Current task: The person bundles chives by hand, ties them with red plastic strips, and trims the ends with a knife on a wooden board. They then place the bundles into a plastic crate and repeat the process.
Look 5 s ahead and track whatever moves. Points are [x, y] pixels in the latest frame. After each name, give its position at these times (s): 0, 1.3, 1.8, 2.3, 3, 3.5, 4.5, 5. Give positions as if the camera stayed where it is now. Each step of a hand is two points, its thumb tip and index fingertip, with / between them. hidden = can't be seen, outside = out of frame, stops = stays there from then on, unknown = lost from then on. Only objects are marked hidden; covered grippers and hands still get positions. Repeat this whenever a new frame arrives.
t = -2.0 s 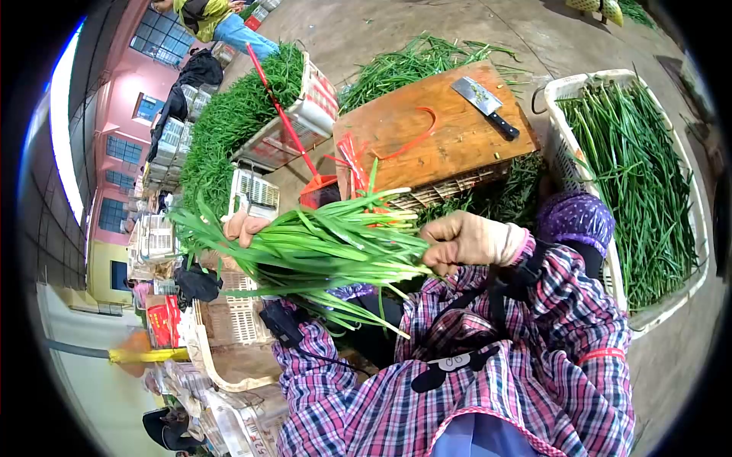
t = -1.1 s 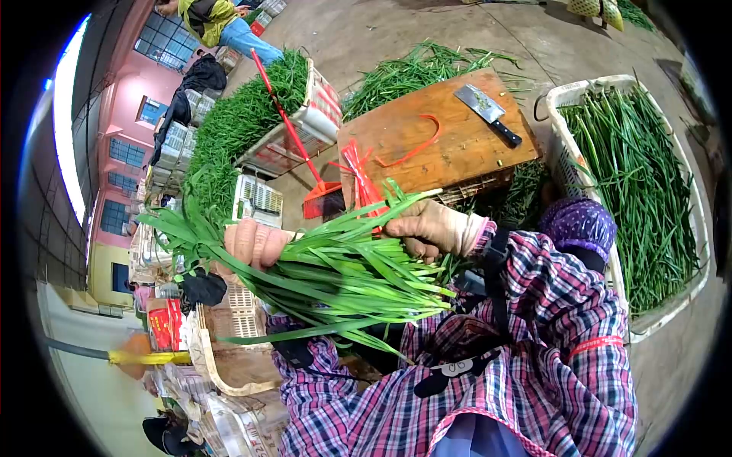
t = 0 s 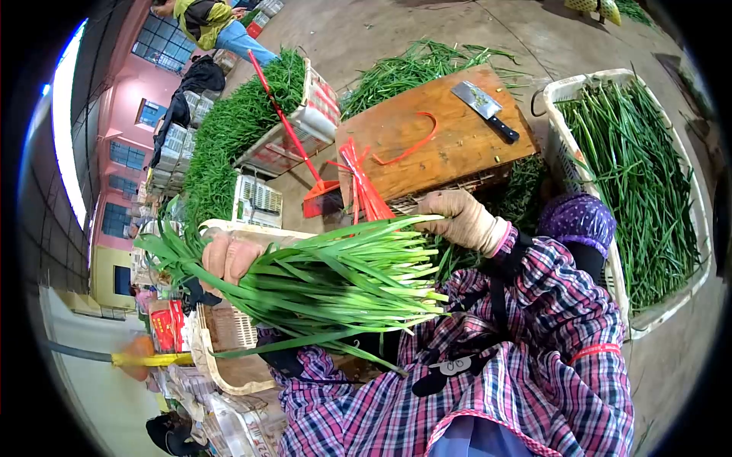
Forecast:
bunch of green chives: [315, 278] [340, 233] [346, 222] [336, 220] [328, 212] [307, 216] [290, 213] [296, 227]
left hand: [205, 276]/[215, 277] [236, 226]/[261, 213] [261, 230]/[283, 213] [253, 222]/[275, 204] [245, 198]/[258, 186] [224, 210]/[239, 195] [236, 194]/[246, 188] [234, 202]/[246, 194]
right hand: [419, 230]/[413, 215] [432, 238]/[428, 233] [449, 249]/[438, 231] [424, 253]/[420, 257] [435, 262]/[421, 248] [450, 259]/[430, 227] [416, 234]/[411, 197] [408, 231]/[405, 224]

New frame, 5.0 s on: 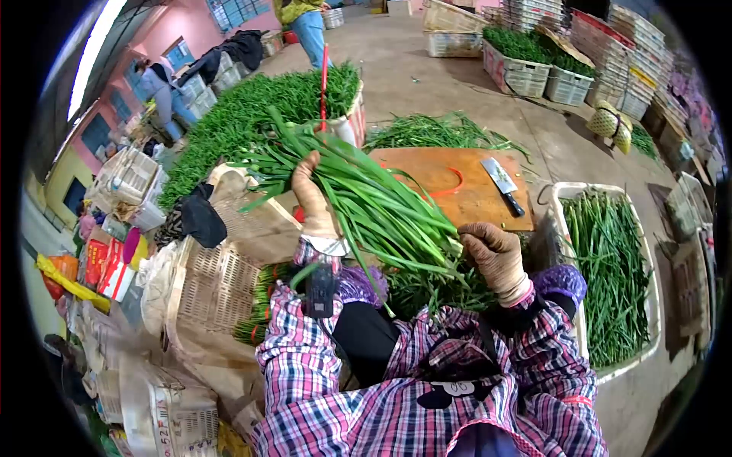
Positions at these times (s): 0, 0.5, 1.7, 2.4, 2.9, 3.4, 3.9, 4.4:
bunch of green chives: [360, 200] [362, 189] [455, 168] [365, 223] [325, 220] [326, 217] [333, 209] [331, 215]
left hand: [313, 148]/[329, 147] [322, 139]/[332, 135] [461, 177]/[464, 155] [303, 144]/[320, 145] [251, 180]/[269, 171] [248, 186]/[267, 181] [254, 172]/[269, 167] [249, 180]/[263, 174]
right hand: [464, 236]/[461, 231] [459, 240]/[482, 178] [457, 196]/[434, 173] [461, 250]/[456, 258] [478, 269]/[470, 237] [462, 277]/[463, 274] [413, 247]/[414, 239] [425, 246]/[426, 250]

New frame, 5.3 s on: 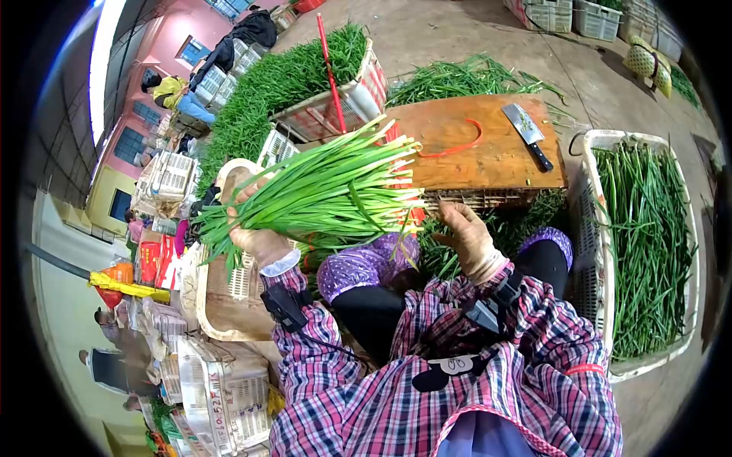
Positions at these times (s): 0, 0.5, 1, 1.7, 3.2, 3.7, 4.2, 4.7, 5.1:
bunch of green chives: [317, 192] [328, 188] [322, 173] [323, 168] [343, 178] [343, 173] [343, 176] [346, 182] [330, 175]
left hand: [229, 205]/[243, 193] [237, 195]/[248, 182] [236, 186]/[244, 170] [238, 187]/[245, 171] [247, 193]/[260, 166] [242, 194]/[246, 175] [244, 208]/[262, 175] [256, 182]/[270, 163] [238, 189]/[248, 171]
right hand: [446, 204]/[442, 204] [429, 223]/[420, 220] [439, 251]/[434, 228] [457, 257]/[448, 247] [470, 267]/[473, 271] [467, 226]/[444, 233] [413, 222]/[405, 219] [427, 254]/[407, 251] [454, 262]/[449, 228]

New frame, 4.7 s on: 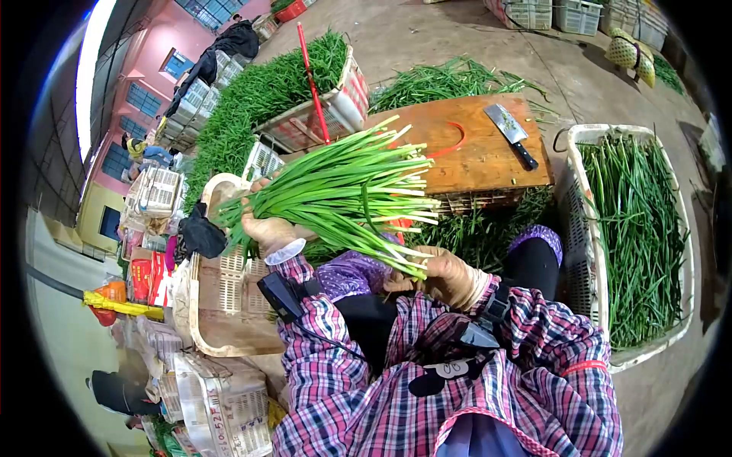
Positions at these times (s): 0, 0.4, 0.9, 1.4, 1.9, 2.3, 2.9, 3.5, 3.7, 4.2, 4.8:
bunch of green chives: [332, 192] [315, 186] [329, 191] [336, 189] [335, 195] [338, 194] [338, 190] [347, 197] [345, 194] [336, 200] [334, 204]
left hand: [242, 197]/[255, 177] [224, 204]/[234, 186] [238, 207]/[248, 187] [247, 198]/[260, 179] [242, 201]/[256, 182] [245, 201]/[259, 183] [243, 202]/[256, 186] [260, 211]/[268, 195] [256, 209]/[266, 188] [249, 207]/[255, 180] [243, 190]/[255, 181]
right hand: [416, 261]/[396, 259] [443, 267]/[436, 233] [413, 203]/[395, 198] [424, 204]/[417, 198] [410, 223]/[403, 212] [417, 217]/[404, 212] [418, 219]/[408, 215] [420, 227]/[419, 212] [420, 239]/[418, 220] [466, 208]/[435, 218] [416, 230]/[406, 222]

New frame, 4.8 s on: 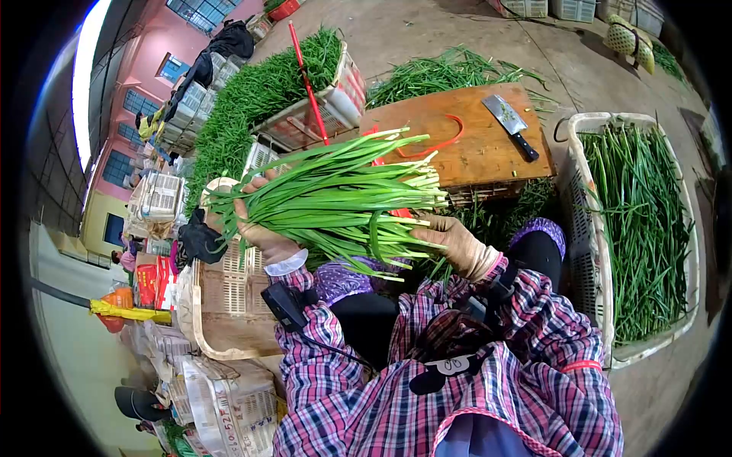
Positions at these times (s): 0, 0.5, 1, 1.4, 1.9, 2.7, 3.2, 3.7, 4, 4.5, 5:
bunch of green chives: [329, 206] [329, 208] [323, 207] [322, 212] [341, 218] [339, 215] [348, 209] [347, 218] [335, 216] [308, 212] [318, 214]
left hand: [237, 196]/[248, 187] [236, 191]/[251, 179] [232, 200]/[243, 187] [232, 216]/[243, 200] [246, 216]/[258, 198] [243, 220]/[255, 202] [258, 225]/[265, 208] [239, 208]/[250, 195] [229, 208]/[236, 205] [211, 208]/[218, 208] [218, 206]/[231, 201]
right hand: [412, 230]/[402, 221] [407, 237]/[400, 228] [424, 242]/[421, 245] [442, 223]/[438, 206] [398, 218]/[394, 199] [454, 236]/[448, 217] [431, 213]/[423, 215] [430, 206]/[413, 194] [440, 186]/[426, 182] [457, 235]/[453, 214] [421, 211]/[411, 206]

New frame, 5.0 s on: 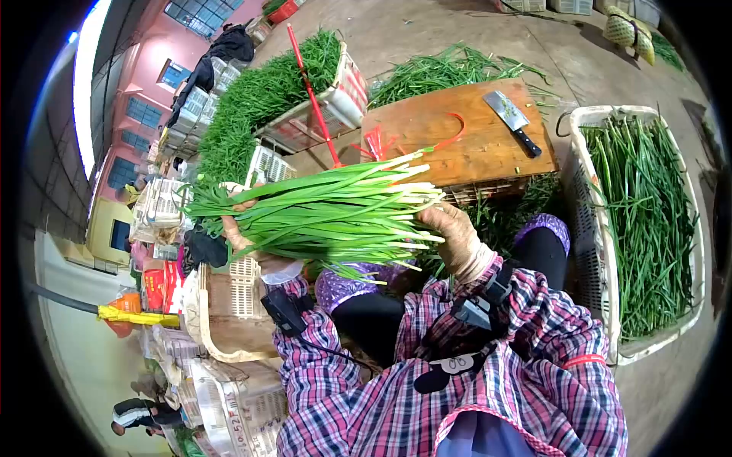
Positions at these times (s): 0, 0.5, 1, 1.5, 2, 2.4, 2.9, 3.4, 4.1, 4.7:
bunch of green chives: [320, 217] [313, 218] [314, 223] [305, 226] [312, 233] [317, 232] [309, 233] [306, 247] [305, 236] [293, 224]
left hand: [222, 211]/[234, 206] [219, 214]/[229, 205] [228, 212]/[243, 206] [219, 223]/[234, 205] [219, 216]/[231, 212] [228, 212]/[237, 205] [225, 216]/[234, 216] [208, 236]/[216, 237] [214, 217]/[222, 223] [223, 198]/[237, 187]
right hand: [423, 211]/[413, 207] [440, 232]/[437, 227] [413, 271]/[416, 276] [462, 275]/[460, 260] [426, 211]/[426, 199] [414, 229]/[419, 226] [457, 263]/[456, 261] [423, 218]/[429, 201] [471, 232]/[474, 225] [430, 261]/[433, 193]

